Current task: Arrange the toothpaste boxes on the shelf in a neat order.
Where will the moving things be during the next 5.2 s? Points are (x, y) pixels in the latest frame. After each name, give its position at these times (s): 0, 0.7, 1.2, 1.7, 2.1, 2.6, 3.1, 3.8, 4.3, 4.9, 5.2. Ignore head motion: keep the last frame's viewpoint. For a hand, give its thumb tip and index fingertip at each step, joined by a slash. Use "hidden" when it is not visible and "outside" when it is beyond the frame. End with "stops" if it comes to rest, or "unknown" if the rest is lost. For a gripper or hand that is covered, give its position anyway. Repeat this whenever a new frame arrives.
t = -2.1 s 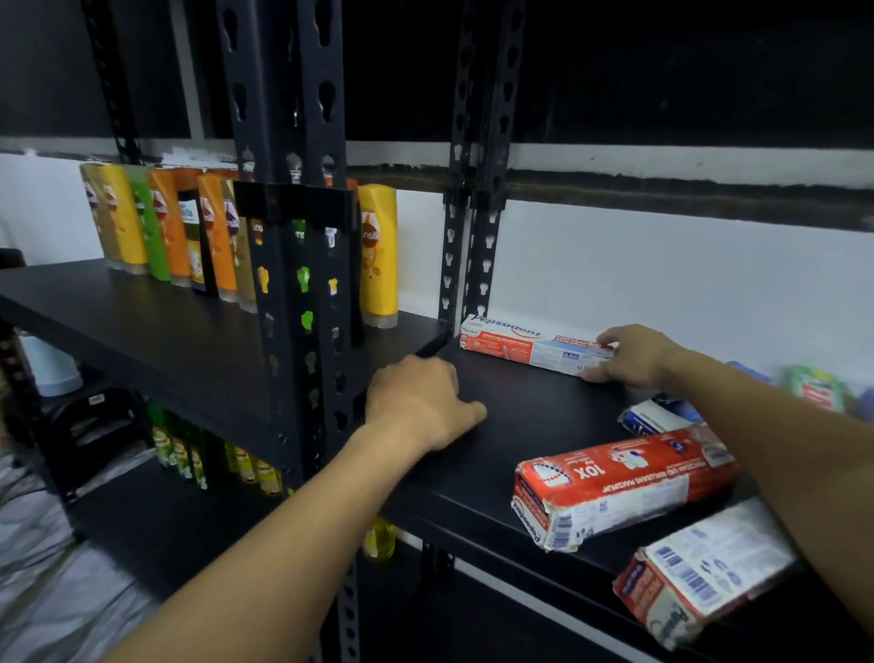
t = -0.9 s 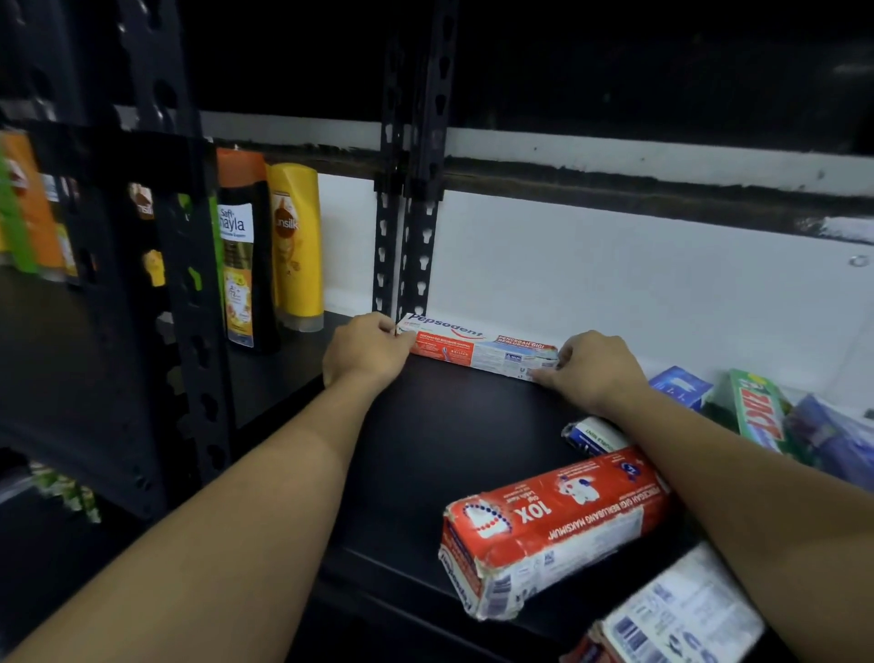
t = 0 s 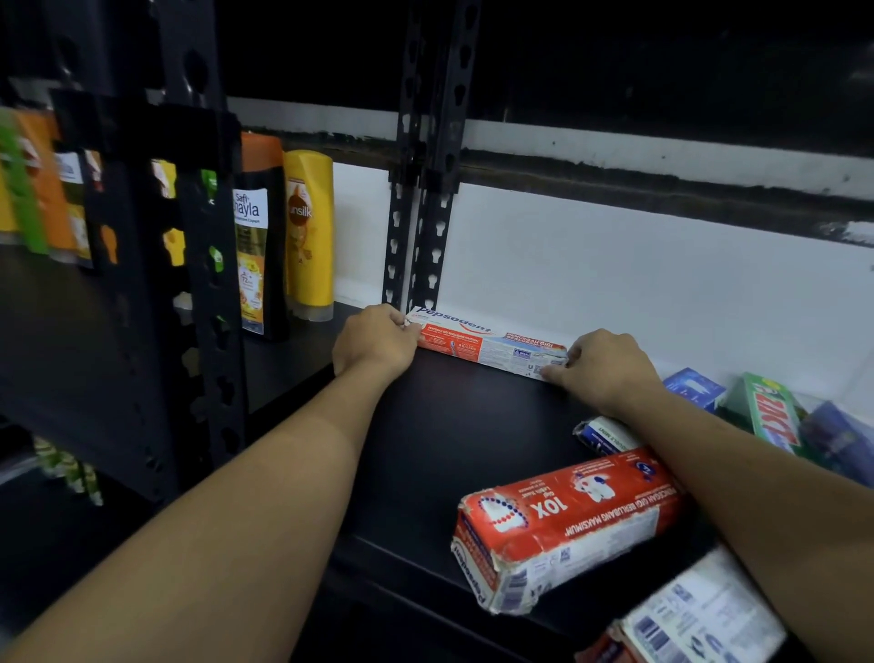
red and white Pepsodent toothpaste box: (568, 524) (568, 524) (584, 511) (500, 480) (473, 449) (437, 464) (467, 455) (475, 384) (474, 365) stops
left hand: (414, 318)/(402, 318) (477, 359)/(479, 362) (538, 603)/(527, 492) (441, 501)/(413, 457) (406, 445)/(381, 436) (358, 486)/(361, 487) (401, 521)/(451, 484) (413, 350)/(389, 343) (401, 352)/(396, 340) (392, 364)/(401, 337) (384, 367)/(400, 334)
right hand: (542, 364)/(573, 368) (596, 436)/(601, 431) (669, 458)/(655, 453) (632, 488)/(597, 453) (621, 478)/(602, 421) (471, 526)/(455, 457) (467, 562)/(501, 479) (544, 408)/(568, 413) (557, 413)/(551, 400) (567, 412)/(544, 395) (568, 409)/(545, 393)

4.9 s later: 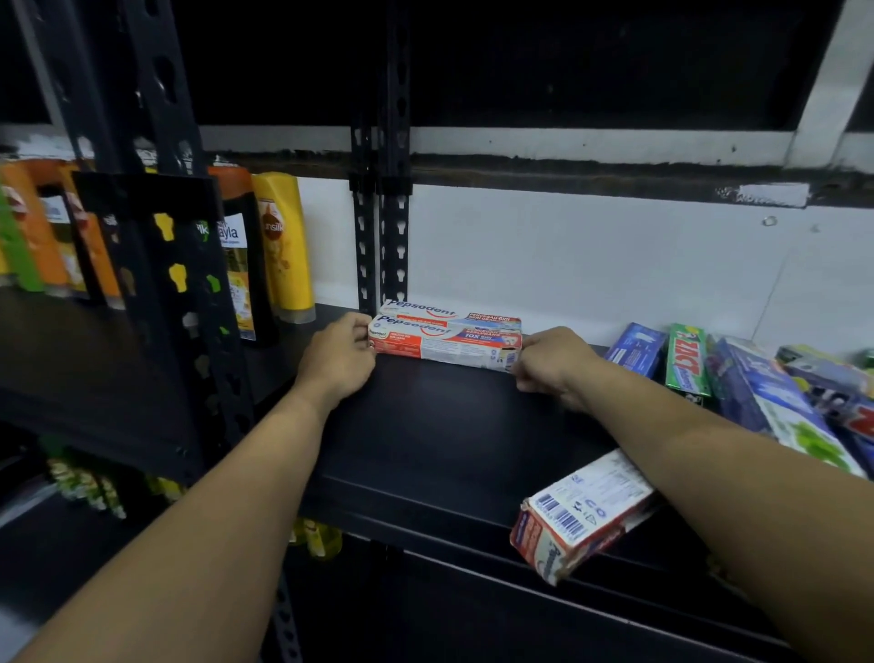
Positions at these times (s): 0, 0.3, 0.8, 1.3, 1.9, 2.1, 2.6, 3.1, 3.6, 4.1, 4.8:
red and white Pepsodent toothpaste box: (598, 509) (598, 509) (598, 509) (611, 486) (558, 493) (487, 473) (501, 476) (501, 420) (434, 372) (437, 366) (437, 364)
left hand: (371, 352)/(376, 328) (365, 355)/(376, 325) (370, 341)/(357, 316) (479, 427)/(492, 410) (508, 538)/(507, 490) (438, 494)/(430, 486) (478, 552)/(495, 523) (421, 392)/(409, 346) (355, 361)/(347, 346) (347, 360)/(348, 347) (346, 362)/(363, 342)
right hand: (521, 373)/(503, 362) (522, 371)/(504, 360) (551, 379)/(542, 373) (699, 539)/(673, 487) (732, 613)/(685, 535) (610, 584)/(582, 512) (523, 643)/(519, 518) (578, 483)/(590, 428) (510, 393)/(512, 366) (512, 381)/(527, 375) (520, 384)/(524, 372)

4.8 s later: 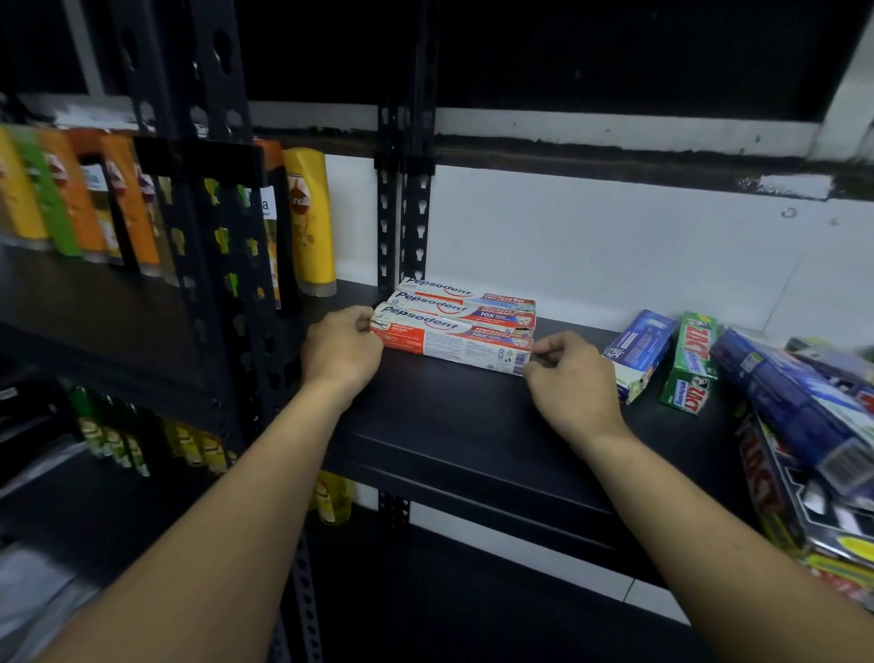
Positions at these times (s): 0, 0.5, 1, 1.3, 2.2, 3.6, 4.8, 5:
red and white Pepsodent toothpaste box: (452, 339) (451, 339) (452, 339) (452, 338) (456, 337) (453, 337) (477, 343) (477, 343)
left hand: (366, 332)/(383, 314) (376, 328)/(377, 311) (377, 327)/(380, 312) (376, 328)/(379, 313) (386, 304)/(392, 310) (395, 308)/(386, 304) (810, 395)/(763, 320) outside/(866, 369)
right hand: (532, 360)/(536, 349) (547, 359)/(534, 350) (538, 359)/(529, 346) (537, 360)/(528, 349) (487, 360)/(526, 337) (510, 349)/(518, 357) outside outside

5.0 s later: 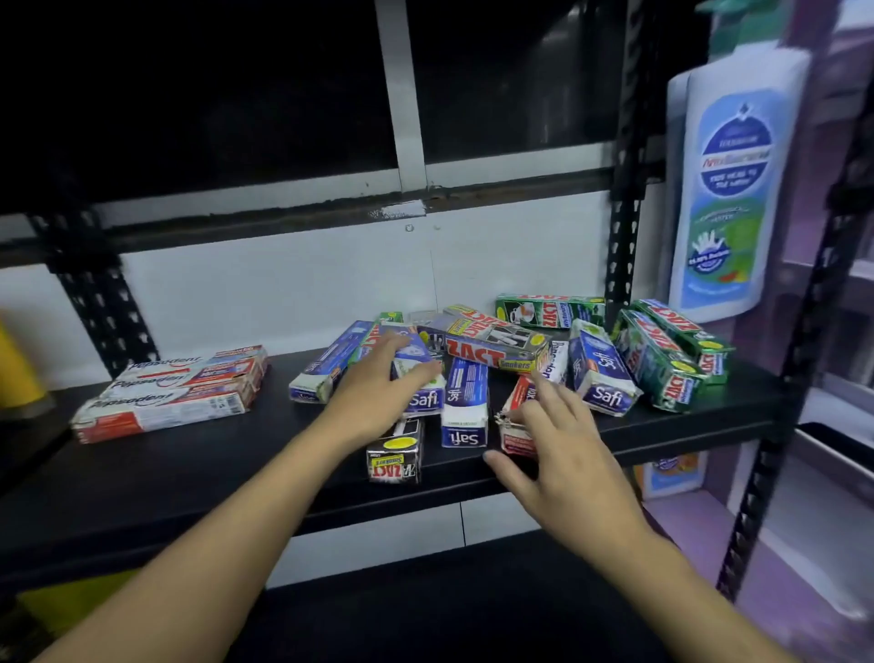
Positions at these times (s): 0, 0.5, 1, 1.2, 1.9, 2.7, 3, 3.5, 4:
red and white Pepsodent toothpaste box: (535, 390) (577, 394) (609, 384) (613, 369) (644, 329) (214, 373) (130, 448) (137, 444) (138, 442)
left hand: (436, 356)/(413, 330) (432, 358)/(411, 328) (429, 362)/(407, 336) (461, 367)/(448, 325) (557, 379)/(542, 322) (152, 378)/(117, 346) (62, 465)/(20, 437) (63, 440)/(39, 418) (78, 447)/(65, 427)
right hand: (491, 452)/(511, 424) (568, 411)/(570, 384) (643, 369)/(638, 343) (662, 337)/(658, 310) (726, 290)/(729, 273) (285, 368)/(317, 318) (201, 435)/(214, 394) (195, 444)/(228, 389) (209, 435)/(232, 422)

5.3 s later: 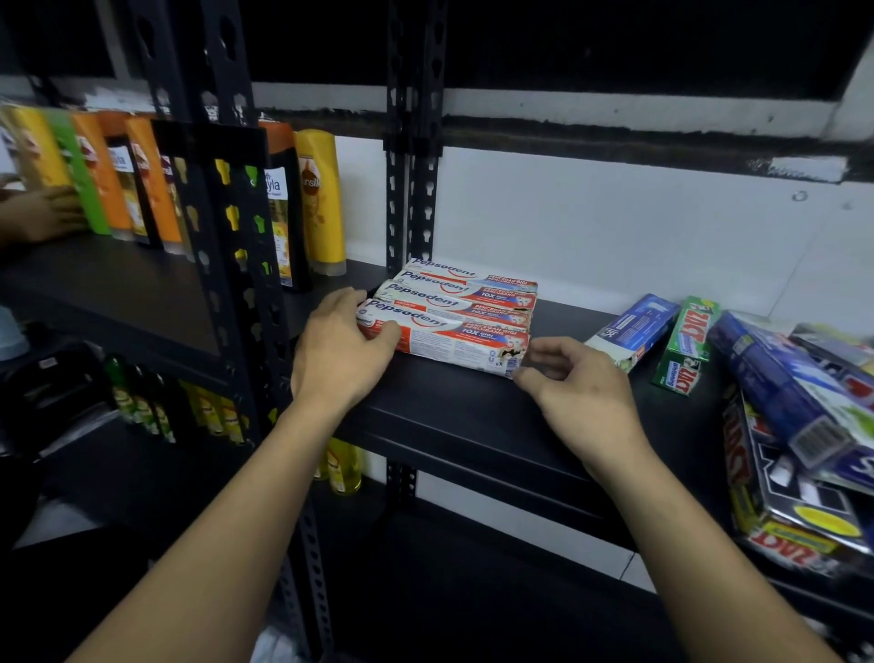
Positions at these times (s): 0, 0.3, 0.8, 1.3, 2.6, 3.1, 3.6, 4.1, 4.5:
blue Safi toothpaste box: (631, 334) (631, 334) (631, 334) (631, 334) (631, 334) (612, 360) (606, 353) (608, 358) (611, 365)
green Zact toothpaste box: (688, 344) (688, 344) (688, 344) (688, 344) (688, 344) (688, 344) (688, 344) (726, 311) outside
blue Safi toothpaste box with mint leaf: (789, 388) (789, 388) (789, 388) (789, 388) (789, 388) (798, 363) (848, 383) stops
left hand: (390, 316)/(363, 292) (394, 317)/(365, 294) (394, 317)/(365, 296) (394, 324)/(364, 297) (585, 355)/(575, 305) (617, 402)/(594, 346) (610, 383)/(595, 342) (619, 392)/(599, 349) (634, 417)/(606, 360)
right hand: (518, 370)/(522, 348) (514, 371)/(513, 344) (519, 370)/(521, 341) (511, 373)/(513, 354) (683, 377)/(656, 356) (811, 394)/(789, 379) (662, 336)/(685, 329) (719, 306)/(721, 304) outside

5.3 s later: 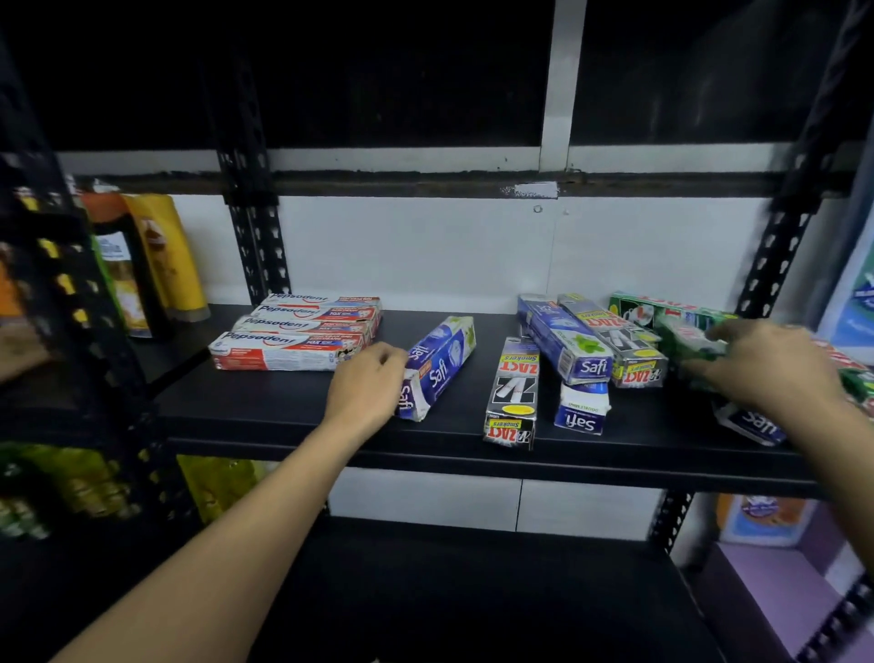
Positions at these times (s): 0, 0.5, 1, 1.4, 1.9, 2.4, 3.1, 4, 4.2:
blue Safi toothpaste box: (437, 365) (423, 359) (422, 373) (409, 360) (433, 305) stops
green Zact toothpaste box: (691, 349) (672, 361) (672, 361) (672, 361) (672, 361) (672, 361) (672, 361) (672, 361) hidden
left hand: (396, 348)/(405, 357) (426, 402)/(404, 355) (399, 392)/(400, 357) (332, 323)/(310, 303) (337, 338)/(323, 320) (340, 339)/(324, 322) (340, 340)/(323, 323) (340, 341)/(320, 320) (358, 347)/(349, 323)
right hand: (677, 361)/(709, 338) (565, 339)/(557, 317) (447, 385)/(433, 349) (434, 363)/(418, 335) (434, 315)/(439, 291) (434, 315)/(426, 295) (434, 312)/(427, 295) (517, 305)/(525, 275) (558, 343)/(580, 334)

